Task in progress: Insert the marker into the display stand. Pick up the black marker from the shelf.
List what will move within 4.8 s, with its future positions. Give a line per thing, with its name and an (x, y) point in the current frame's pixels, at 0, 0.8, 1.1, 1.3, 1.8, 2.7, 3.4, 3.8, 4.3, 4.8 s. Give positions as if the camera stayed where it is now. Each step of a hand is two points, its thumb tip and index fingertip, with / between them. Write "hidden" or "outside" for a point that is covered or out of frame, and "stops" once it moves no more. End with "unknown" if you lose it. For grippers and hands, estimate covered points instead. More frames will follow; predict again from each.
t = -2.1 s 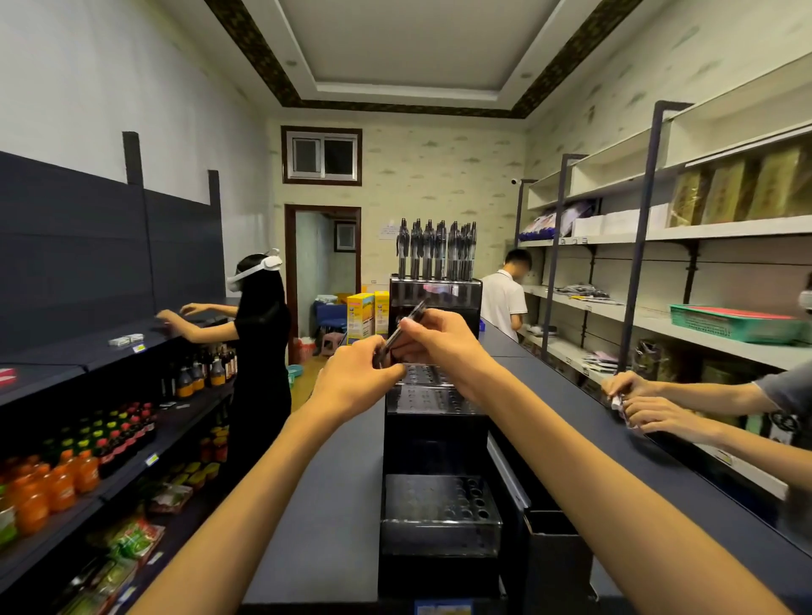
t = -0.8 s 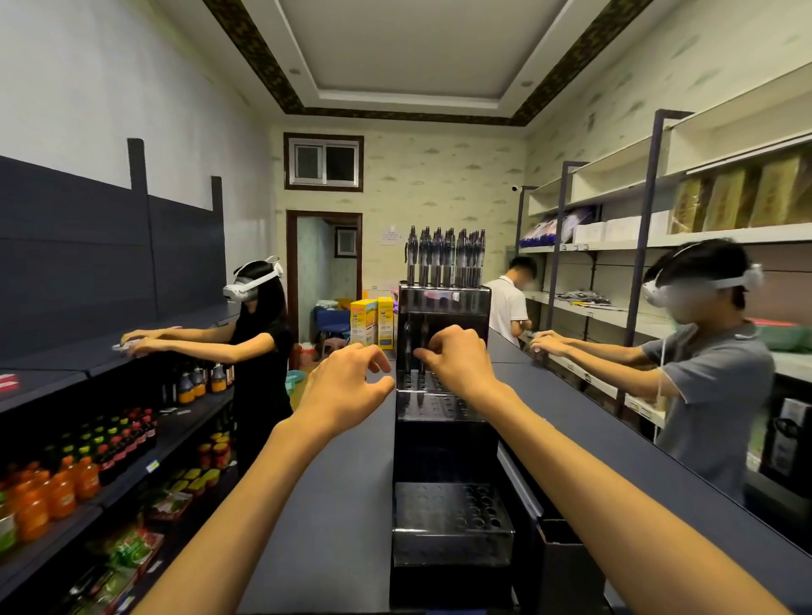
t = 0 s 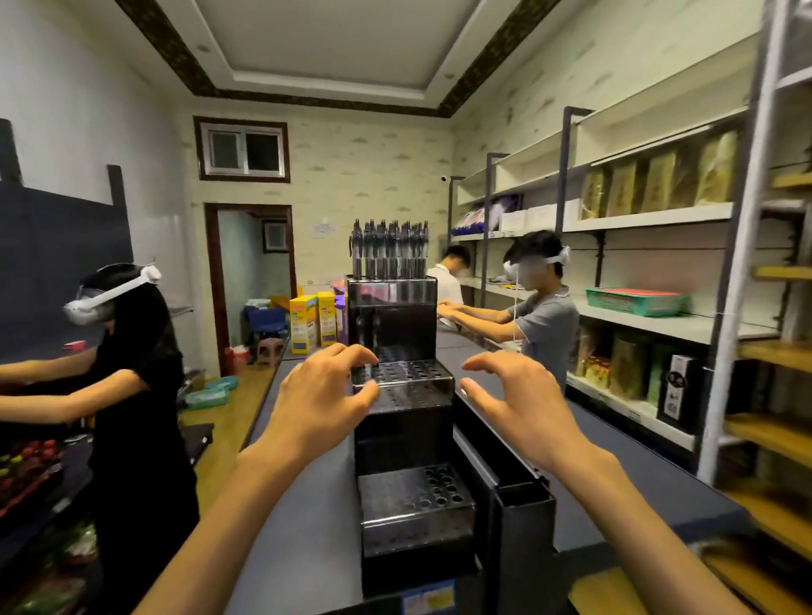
left hand: (375, 380)/(377, 360) outside outside outside outside outside outside outside outside outside
right hand: (461, 379)/(462, 365) outside outside outside outside outside outside outside outside outside

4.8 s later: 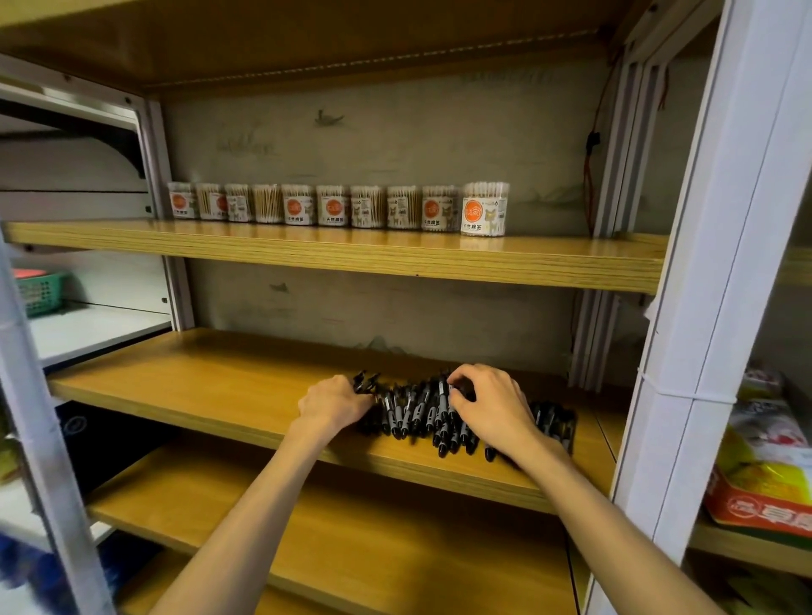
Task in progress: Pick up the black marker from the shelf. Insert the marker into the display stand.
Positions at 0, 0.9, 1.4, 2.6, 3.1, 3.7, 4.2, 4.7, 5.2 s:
bunch of black markers: (359, 387) (368, 384) (368, 346) (350, 346) (324, 366) outside hidden hidden hidden
left hand: (377, 392)/(350, 406) (388, 395)/(359, 404) (383, 355)/(387, 346) (361, 371)/(347, 379) (345, 378)/(332, 398) outside unknown
right hand: (451, 384)/(446, 376) (451, 388)/(448, 379) (454, 378)/(450, 371) (422, 377)/(419, 368) (382, 391)/(377, 375) outside unknown

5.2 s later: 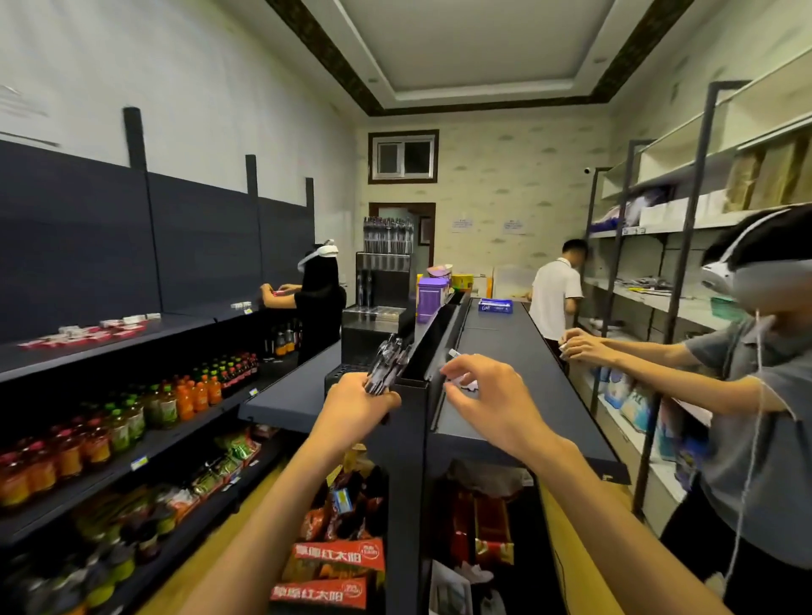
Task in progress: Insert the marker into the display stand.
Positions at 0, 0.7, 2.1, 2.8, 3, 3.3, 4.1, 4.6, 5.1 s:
bunch of black markers: (386, 365) (344, 303) (331, 281) (334, 286) (337, 287) (342, 286) (344, 286) (345, 290) (350, 286)
black marker: hidden hidden (386, 272) (381, 281) (380, 282) (380, 287) hidden hidden hidden
left hand: (394, 397)/(385, 406) (356, 323)/(342, 330) (341, 292)/(331, 299) (341, 297)/(333, 304) (344, 297)/(337, 304) (349, 296)/(342, 303) (357, 295)/(354, 303) (358, 298)/(354, 308) (361, 293)/(360, 299)
right hand: (445, 385)/(439, 374) (378, 322)/(379, 313) (389, 265)/(392, 268) (374, 276)/(383, 285) (377, 275)/(386, 286) (378, 276)/(387, 285) (359, 285)/(357, 285) (343, 285)/(345, 286) (370, 278)/(364, 284)

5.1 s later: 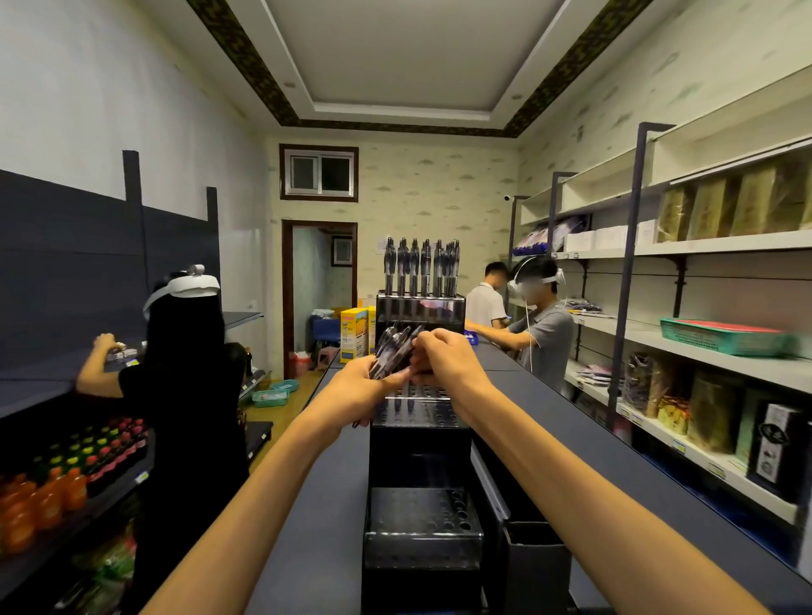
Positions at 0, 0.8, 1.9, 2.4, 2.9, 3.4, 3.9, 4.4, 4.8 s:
bunch of black markers: (387, 355) (359, 356) (383, 353) (396, 350) (375, 355) (377, 358) (379, 357) (393, 350) (401, 356)
black marker: (403, 349) (440, 338) hidden hidden hidden hidden hidden hidden hidden
black marker: hidden hidden hidden (412, 344) (451, 340) (443, 352) (437, 365) hidden hidden
left hand: (412, 367)/(402, 375) (367, 376)/(353, 394) (394, 373)/(376, 385) (411, 368)/(402, 380) (378, 373)/(363, 391) (379, 377)/(368, 393) (382, 378)/(369, 394) (400, 370)/(390, 375) (411, 378)/(401, 378)
right hand: (418, 338)/(411, 350) (443, 318)/(452, 321) (412, 349)/(411, 350) (412, 340)/(406, 350) (458, 315)/(463, 324) (442, 328)/(447, 329) (434, 357)/(445, 369) (413, 345)/(413, 349) (416, 344)/(415, 359)

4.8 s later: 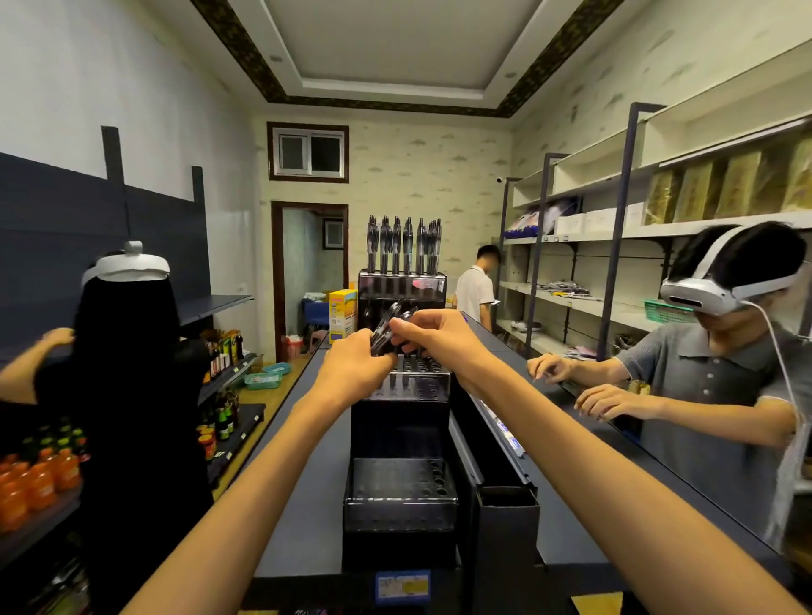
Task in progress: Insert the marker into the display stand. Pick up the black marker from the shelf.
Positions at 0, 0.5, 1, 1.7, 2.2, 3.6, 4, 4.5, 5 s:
black marker: (397, 326) (448, 304) (438, 325) hidden hidden hidden hidden hidden hidden
black marker: hidden (361, 330) (353, 333) (358, 335) (367, 324) (373, 349) hidden hidden hidden
left hand: (391, 354)/(381, 354) (361, 356)/(343, 365) (351, 359)/(336, 366) (357, 360)/(342, 365) (363, 358)/(351, 361) (350, 364)/(348, 363) (437, 364)/(439, 353) (751, 434)/(755, 408) outside
right hand: (395, 320)/(395, 334) (453, 287)/(455, 292) (437, 306)/(443, 304) (407, 321)/(412, 325) (382, 303)/(376, 315) (368, 328)/(376, 330) (455, 347)/(454, 349) (803, 437)/(793, 420) outside

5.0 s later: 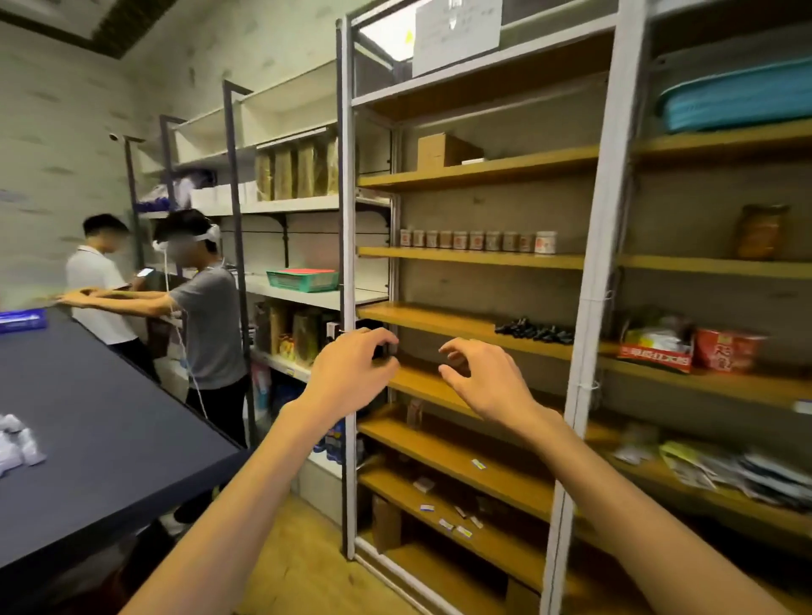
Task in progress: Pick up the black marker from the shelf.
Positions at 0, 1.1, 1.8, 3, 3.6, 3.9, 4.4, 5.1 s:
bunch of black markers: hidden hidden hidden (494, 332) (494, 317) (494, 321) (487, 301) (503, 312)
left hand: (397, 356)/(401, 339) (497, 326)/(497, 320) (495, 321)/(492, 320) (500, 323)/(483, 325) (505, 319)/(495, 323) (503, 322)/(491, 323) (493, 307)/(492, 307) (513, 320)/(501, 324)
right hand: (438, 366)/(438, 348) (526, 333)/(528, 325) (522, 319)/(522, 314) (527, 309)/(528, 305) stops

